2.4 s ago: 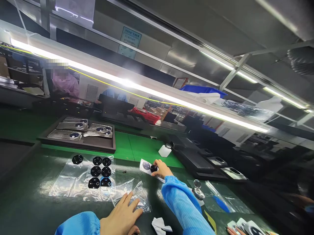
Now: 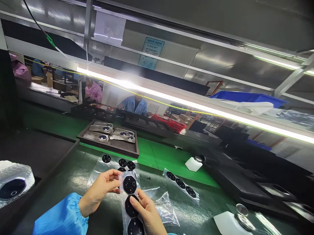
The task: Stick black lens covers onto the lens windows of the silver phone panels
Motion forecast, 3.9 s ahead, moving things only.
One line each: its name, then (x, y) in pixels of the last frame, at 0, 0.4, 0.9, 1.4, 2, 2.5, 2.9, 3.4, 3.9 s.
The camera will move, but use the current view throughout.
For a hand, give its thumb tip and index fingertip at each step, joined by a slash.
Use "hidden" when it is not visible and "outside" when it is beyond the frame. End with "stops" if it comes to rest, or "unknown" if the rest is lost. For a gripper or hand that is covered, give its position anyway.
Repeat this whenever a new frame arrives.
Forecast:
clear sheet of six black lens covers: (132, 206) (129, 206) (138, 205) (141, 201) (135, 205) (128, 183) (124, 192) (113, 203) (102, 206)
narrow strip of black lens covers: hidden hidden hidden hidden (151, 215) (182, 182) (200, 199) stops
left hand: (124, 181)/(124, 176) (128, 183)/(123, 185) (138, 185)/(132, 188) (132, 172)/(125, 180) (139, 175)/(134, 178) (129, 162)/(129, 166) (129, 164)/(126, 170) (125, 174)/(120, 183) unknown
right hand: (132, 197)/(126, 191) (129, 196)/(132, 187) (137, 195)/(131, 185) (151, 190)/(148, 196) (146, 198)/(140, 192) (171, 166)/(170, 162) (154, 161)/(151, 159) (123, 170)/(119, 171) (119, 161)/(122, 167)

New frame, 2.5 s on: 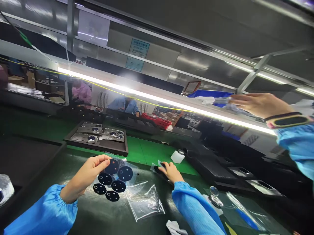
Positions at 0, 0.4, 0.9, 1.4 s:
clear sheet of six black lens covers: (112, 180) (109, 188) (98, 197) (88, 203)
narrow strip of black lens covers: (163, 174) (172, 184) stops
left hand: (114, 160)/(115, 164) (114, 162)/(111, 168) (110, 172)/(106, 182) unknown
right hand: (156, 161)/(155, 157) (139, 157)/(137, 156) (107, 168)/(104, 170) (105, 160)/(108, 166)

